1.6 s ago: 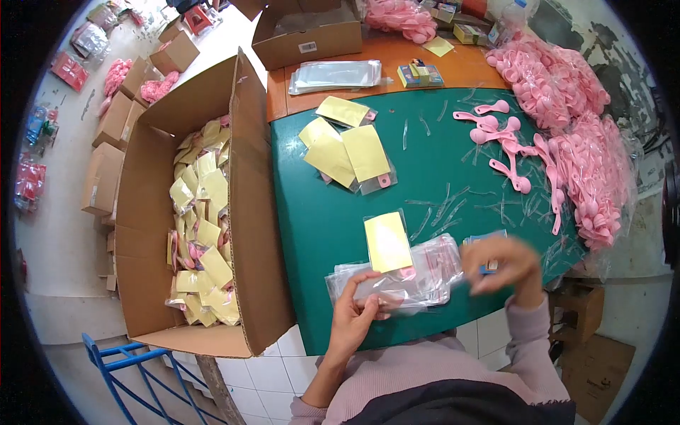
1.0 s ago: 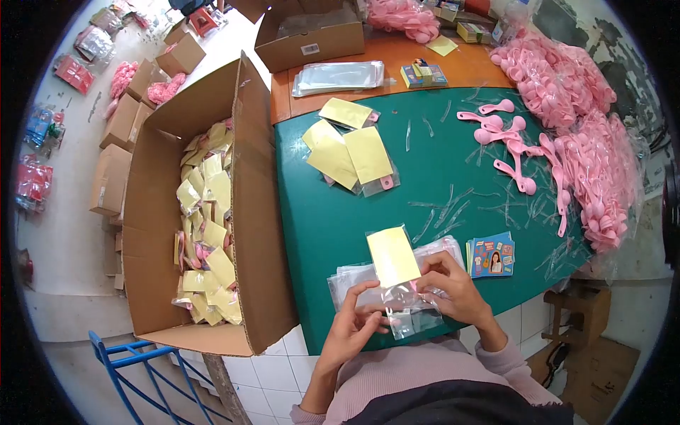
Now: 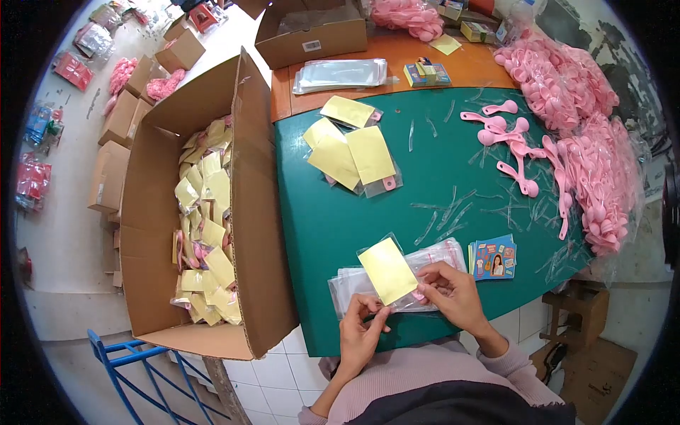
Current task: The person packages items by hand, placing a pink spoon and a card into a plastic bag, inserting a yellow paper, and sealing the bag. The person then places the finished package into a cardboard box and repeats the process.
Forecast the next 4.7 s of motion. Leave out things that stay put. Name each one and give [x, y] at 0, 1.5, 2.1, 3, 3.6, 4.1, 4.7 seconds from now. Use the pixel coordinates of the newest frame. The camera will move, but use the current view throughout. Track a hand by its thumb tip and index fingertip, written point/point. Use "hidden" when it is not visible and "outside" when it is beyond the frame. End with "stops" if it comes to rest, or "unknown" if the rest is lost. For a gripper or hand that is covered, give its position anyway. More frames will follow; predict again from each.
clear packet with yellow-backed card and spoon: [390, 273] [363, 161] stops
pink plastic spoon: [484, 120] [469, 256] [437, 281] [391, 298] hidden hidden [435, 316]
clear plastic bag: hidden [397, 281] [410, 289] [396, 290] [401, 295] [403, 295] [434, 309]
blue picture card with yellow back: [494, 258] [494, 258] [495, 260] [495, 262] [460, 291] [466, 281] [432, 304]
left hand: [387, 311]/[376, 301] [398, 281]/[396, 256] [412, 288]/[410, 258] [397, 264]/[411, 264] [416, 283]/[422, 278] [420, 283]/[425, 280] [428, 320]/[418, 260]
right hand: [422, 287]/[419, 276] [488, 249]/[489, 227] [456, 275]/[471, 248] [508, 264]/[516, 249] [489, 275]/[485, 265] [495, 268]/[492, 257] [452, 302]/[456, 292]

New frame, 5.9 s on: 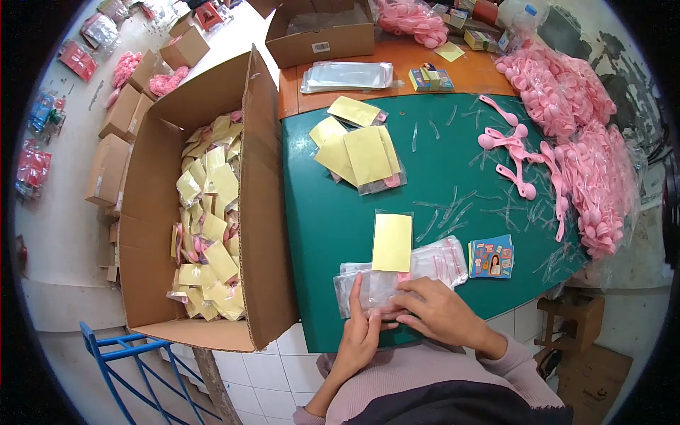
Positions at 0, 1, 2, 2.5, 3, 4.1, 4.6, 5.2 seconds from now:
pink plastic spoon: [403, 273] [402, 289] [420, 291] [419, 296] [418, 296] hidden hidden hidden
clear plastic bag: [391, 257] [392, 271] [400, 269] [397, 273] [396, 273] [315, 109] stops
blue picture card with yellow back: [392, 242] [391, 256] [399, 264] [396, 269] [395, 268] [313, 108] stops
pink plastic spoon: [516, 181] [516, 181] [516, 181] [516, 181] [516, 181] [509, 173] [512, 172] [479, 228]
left hand: [376, 309]/[356, 278] [375, 309]/[377, 276] [399, 315]/[391, 306] [392, 303]/[382, 289] [389, 304]/[379, 298] [407, 264]/[402, 236] [411, 268]/[412, 257] [419, 266]/[417, 243]
right hand: [403, 320]/[398, 302] [477, 289]/[480, 280] [425, 298]/[424, 293] [425, 291]/[428, 284] [423, 292]/[419, 271] [509, 195]/[505, 178] [516, 179]/[513, 166] [498, 208]/[504, 187]

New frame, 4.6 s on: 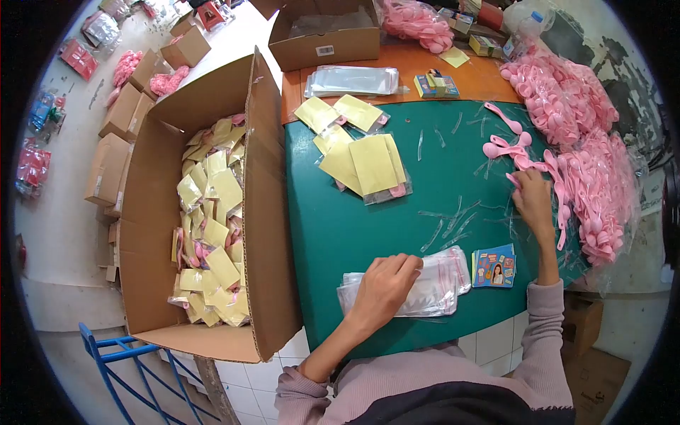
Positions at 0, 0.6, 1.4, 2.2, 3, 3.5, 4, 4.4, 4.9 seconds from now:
pink plastic spoon: [516, 182] [485, 240] [464, 259] [463, 261] [459, 260] [451, 262] [451, 268] [424, 275] [393, 303]
clear plastic bag: [409, 282] [413, 279] [420, 293] [417, 294] [423, 283] [432, 281] [439, 273] [418, 276] [392, 300]
left hand: [416, 278]/[416, 268] [425, 277]/[422, 254] [429, 282]/[429, 266] [422, 280]/[424, 267] [427, 271]/[428, 266] [435, 274]/[438, 270] [425, 272]/[439, 258] [400, 265]/[416, 254] [388, 280]/[401, 279]
right hand: [520, 188]/[517, 176] [503, 221]/[510, 200] [479, 248]/[492, 226] [473, 255]/[488, 232] [471, 254]/[487, 232] [462, 264]/[467, 233] [550, 179]/[547, 158] [511, 233]/[504, 212] [485, 278]/[488, 253]

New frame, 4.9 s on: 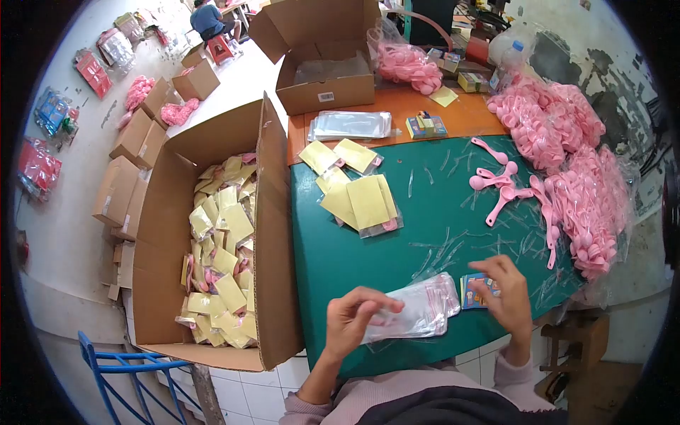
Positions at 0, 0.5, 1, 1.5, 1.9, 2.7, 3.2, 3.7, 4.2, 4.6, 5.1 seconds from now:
pink plastic spoon: [380, 317] [373, 305] [388, 294] [392, 299] [402, 281] [405, 294] [405, 293] [399, 307] [392, 308] [397, 320] [397, 331]
clear plastic bag: [380, 316] [370, 300] [390, 289] [399, 290] [402, 270] [389, 285] [390, 283] [385, 294] [378, 292] [382, 306] [380, 308]
blue picture card with yellow back: [478, 291] [490, 289] [467, 246] [417, 273] [401, 270] [382, 276] [384, 273] [382, 286] [376, 282] [378, 296] [379, 305]
left hand: [376, 298]/[388, 298] [350, 273]/[369, 289] [399, 269]/[411, 273] [413, 277]/[418, 256] [387, 297]/[377, 244] [368, 320]/[363, 295] [388, 334]/[379, 308] [383, 327]/[372, 301] [376, 325]/[382, 315] [366, 339]/[373, 333] [377, 343]/[374, 340]
right hand: [468, 296]/[469, 274] [501, 284]/[512, 267] [495, 237]/[500, 232] [431, 269]/[437, 257] [431, 269]/[434, 261] [412, 338]/[404, 314] [407, 339]/[404, 328] [393, 348]/[393, 341] [524, 222]/[526, 209] [408, 331]/[408, 324] [401, 338]/[403, 334]

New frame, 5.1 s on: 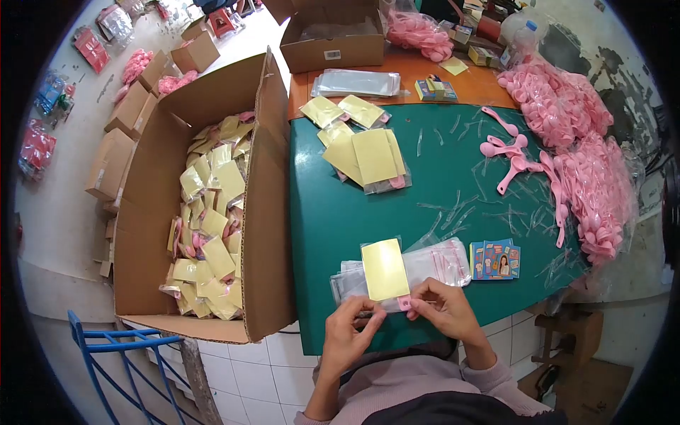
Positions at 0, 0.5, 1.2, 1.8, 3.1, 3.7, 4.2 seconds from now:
pink plastic spoon: [404, 302] [405, 304] [359, 132] stops
clear plastic bag: [386, 274] [387, 277] [353, 119] stops
blue picture card with yellow back: [385, 270] [387, 272] [353, 116] stops
pink plastic spoon: [513, 172] [513, 172] [509, 179] [476, 250] [393, 286] [398, 293] [419, 310]
clear plastic bag: hidden hidden [407, 269] [396, 255] [401, 274] [405, 285] [417, 302]
blue picture card with yellow back: [501, 260] [501, 260] [501, 260] [501, 260] [501, 260] [507, 249] [439, 288]
left hand: [382, 314]/[378, 311] [375, 302]/[369, 297] [402, 273]/[396, 245] [404, 266]/[399, 240] [410, 254]/[424, 258] [415, 262]/[428, 266] [433, 291]/[439, 280]
right hand: [409, 309]/[411, 305] [411, 300]/[415, 293] [511, 187]/[499, 181] [500, 231]/[503, 213] [489, 257]/[479, 232] [517, 251]/[526, 236] [447, 298]/[447, 280]

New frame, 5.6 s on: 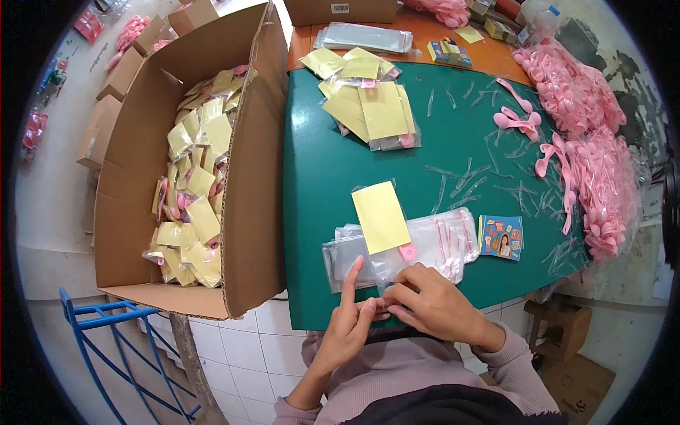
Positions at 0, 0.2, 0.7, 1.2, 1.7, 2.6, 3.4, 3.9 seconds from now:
pink plastic spoon: [406, 250] [407, 252] [449, 225] [458, 139] [484, 112] [407, 259] [409, 271] [406, 275]
clear plastic bag: [386, 232] [385, 234] [421, 227] [465, 128] [485, 106] [413, 246] [417, 253] [415, 259]
blue picture card with yellow back: [380, 217] [380, 220] [406, 225] [479, 127] [496, 110] [407, 267] [405, 277] [402, 281]
left hand: [370, 300]/[355, 262] [373, 301]/[357, 261] [373, 299]/[372, 273] [396, 288]/[403, 272] [386, 285]/[391, 268] [412, 226]/[413, 213] [422, 242]/[420, 227] [421, 249]/[421, 236]
right hand: [394, 311]/[394, 299] [389, 309]/[393, 299] [515, 203]/[512, 202] [502, 171]/[504, 153] [501, 123]/[493, 111] [471, 141]/[437, 131] [466, 158]/[444, 152] [470, 186]/[444, 165]

